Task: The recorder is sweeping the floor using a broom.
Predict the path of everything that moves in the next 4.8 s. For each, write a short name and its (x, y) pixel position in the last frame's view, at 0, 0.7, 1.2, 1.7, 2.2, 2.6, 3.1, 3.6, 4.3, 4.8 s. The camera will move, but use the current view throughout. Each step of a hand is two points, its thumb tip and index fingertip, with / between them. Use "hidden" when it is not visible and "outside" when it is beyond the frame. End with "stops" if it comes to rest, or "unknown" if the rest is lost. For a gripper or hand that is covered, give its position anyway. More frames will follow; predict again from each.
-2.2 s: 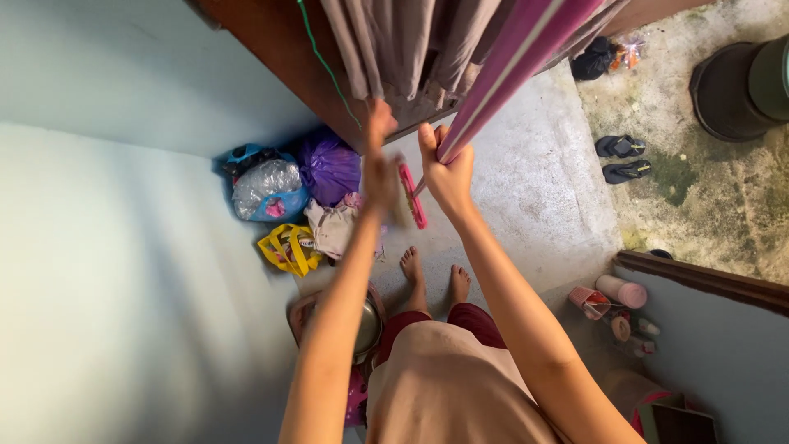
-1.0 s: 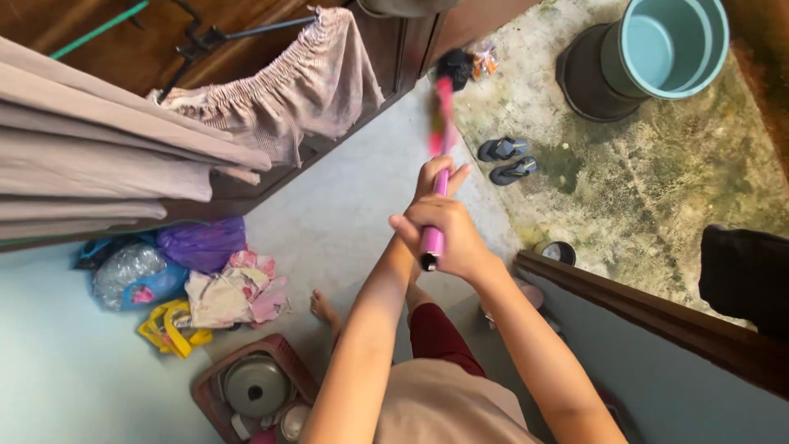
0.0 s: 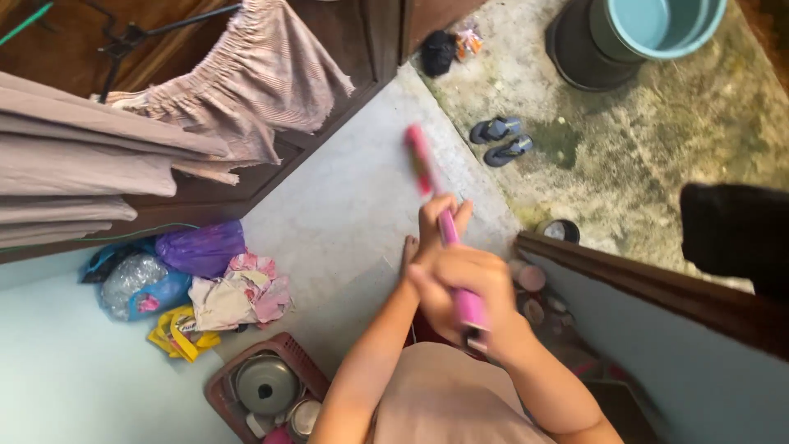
pink broom with long handle: (448, 228) (397, 407) (432, 410) (467, 401) outside outside (446, 407) (499, 369) (499, 352) (529, 290)
left hand: (466, 200)/(445, 217) (415, 353)/(397, 370) (458, 353)/(439, 363) (458, 374)/(456, 363) outside outside (467, 428)/(447, 434) (510, 424)/(499, 415) (583, 435)/(545, 417) (559, 346)/(537, 333)
right hand: (411, 266)/(441, 285) outside outside outside outside outside (437, 393)/(439, 384) (460, 365)/(464, 357) (481, 316)/(483, 312) (524, 255)/(526, 255)

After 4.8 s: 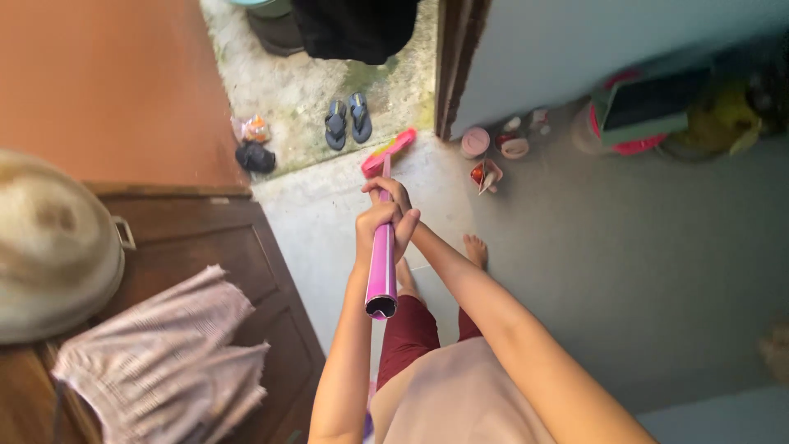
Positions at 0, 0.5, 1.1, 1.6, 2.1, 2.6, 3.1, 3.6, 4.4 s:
pink broom with long handle: (385, 210) (457, 273) (522, 360) (424, 321) (385, 341) (343, 311) (378, 308) (588, 411) (555, 333)
left hand: (417, 217)/(398, 234) (464, 246)/(448, 271) (531, 364)/(516, 375) (445, 357)/(431, 360) (385, 355)/(361, 362) (360, 323)/(339, 333) (412, 343)/(385, 344) (626, 438)/outside (549, 364)/(545, 363)
right hand: (373, 189)/(373, 188) (450, 268)/(448, 260) (518, 342)/(521, 333) (407, 322)/(416, 298) (382, 325)/(387, 329) (351, 302)/(358, 310) (364, 301)/(367, 289) (563, 375)/(564, 372) (524, 306)/(539, 301)

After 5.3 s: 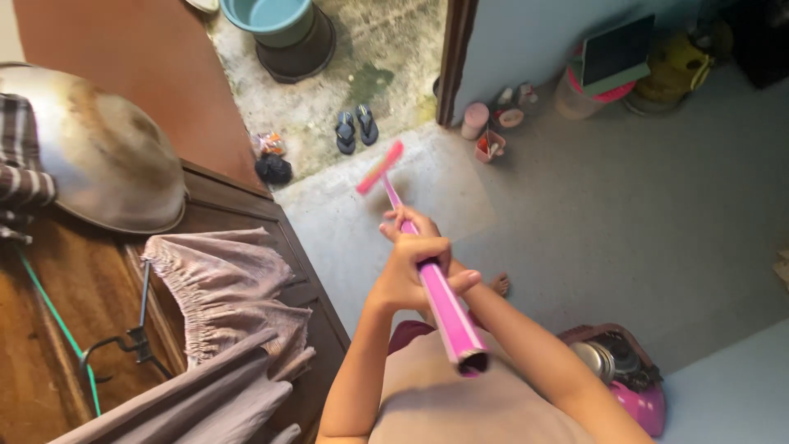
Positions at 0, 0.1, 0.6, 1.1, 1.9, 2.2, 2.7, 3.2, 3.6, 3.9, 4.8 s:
pink broom with long handle: (412, 234) (397, 244) (383, 173) (400, 105) (458, 124) (418, 137) (450, 107) (676, 193) outside outside outside
left hand: (472, 277)/(434, 273) (438, 248)/(405, 253) (402, 159)/(383, 168) (423, 88)/(405, 97) (462, 75)/(445, 99) (420, 96)/(408, 118) (522, 129)/(488, 128) (774, 206)/(723, 199) outside outside outside
right hand: (388, 227)/(398, 229) (384, 229)/(389, 229) (387, 160)/(378, 160) (384, 115)/(383, 113) (449, 141)/(454, 150) (417, 152)/(417, 153) (422, 121)/(432, 123) (636, 193)/(635, 197) outside outside outside

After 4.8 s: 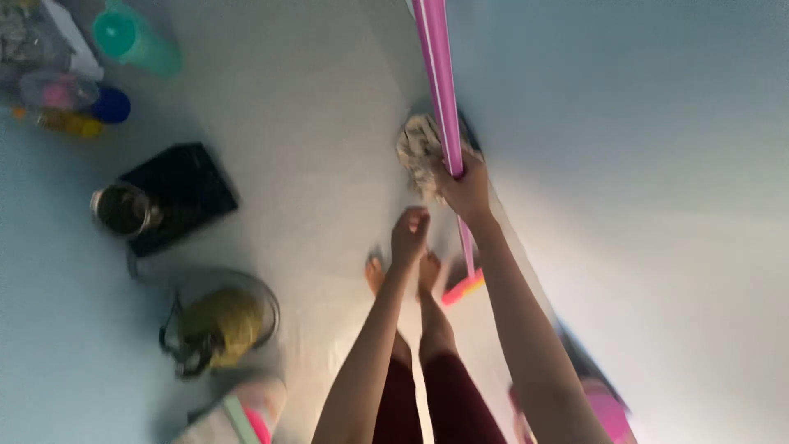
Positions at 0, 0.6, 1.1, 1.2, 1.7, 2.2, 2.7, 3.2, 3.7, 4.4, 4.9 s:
pink broom with long handle: (454, 163) (448, 151) (457, 172) (462, 175) (367, 169) (312, 389) outside outside outside outside outside
crumpled beige rag: (429, 150) (437, 152) (451, 147) (436, 157) (361, 205) (348, 316) (408, 432) outside outside outside outside
left hand: (427, 217)/(426, 212) (439, 169)/(423, 154) (437, 173)/(436, 176) (441, 183)/(439, 188) (386, 234)/(381, 232) (352, 442)/outside outside outside outside outside outside
right hand: (435, 164)/(436, 166) (437, 152)/(439, 158) (450, 184)/(455, 183) (455, 192)/(461, 196) (371, 191)/(370, 185) (328, 410)/(355, 390) outside outside outside outside outside

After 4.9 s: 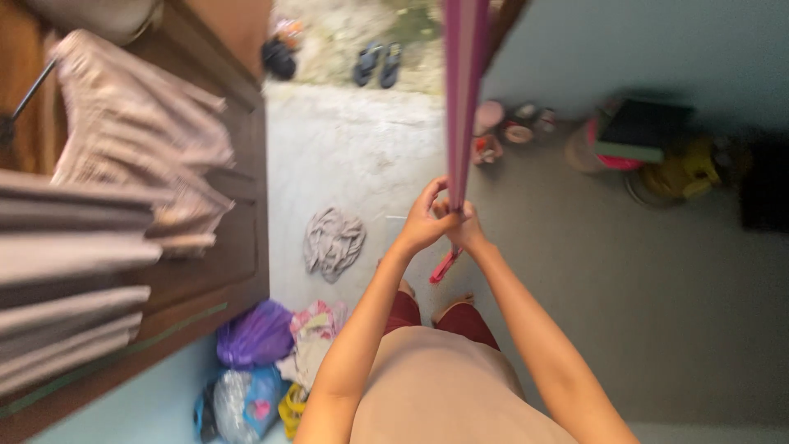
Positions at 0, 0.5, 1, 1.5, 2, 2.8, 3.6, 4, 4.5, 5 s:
pink broom with long handle: (456, 197) (605, 304) (525, 293) (437, 181) (445, 110) (282, 155) outside (267, 25) outside outside
left hand: (468, 219)/(455, 178) (653, 271)/(626, 284) (544, 265)/(524, 279) (488, 200)/(465, 207) (504, 133)/(487, 134) (291, 162)/(296, 187) outside/(302, 13) (303, 51)/(304, 75) outside outside
right hand: (439, 211)/(444, 217) (573, 308)/(576, 318) (508, 294)/(511, 296) (421, 175)/(425, 167) (417, 94)/(417, 92) (261, 72)/(289, 88) outside outside unknown

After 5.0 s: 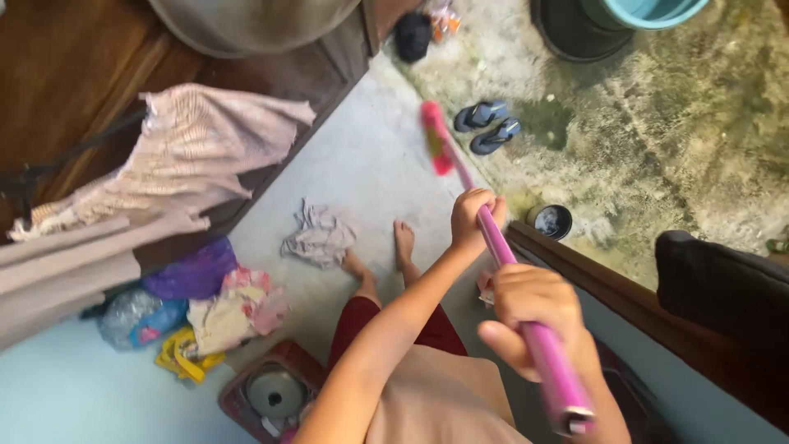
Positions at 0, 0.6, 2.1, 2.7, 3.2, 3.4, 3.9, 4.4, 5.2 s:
pink broom with long handle: (489, 228) (468, 291) outside outside outside outside outside outside outside
left hand: (500, 200)/(483, 214) (498, 265)/(467, 271) outside outside outside outside outside outside outside
right hand: (484, 326)/(528, 329) (502, 349)/(513, 380) outside outside outside outside outside outside outside

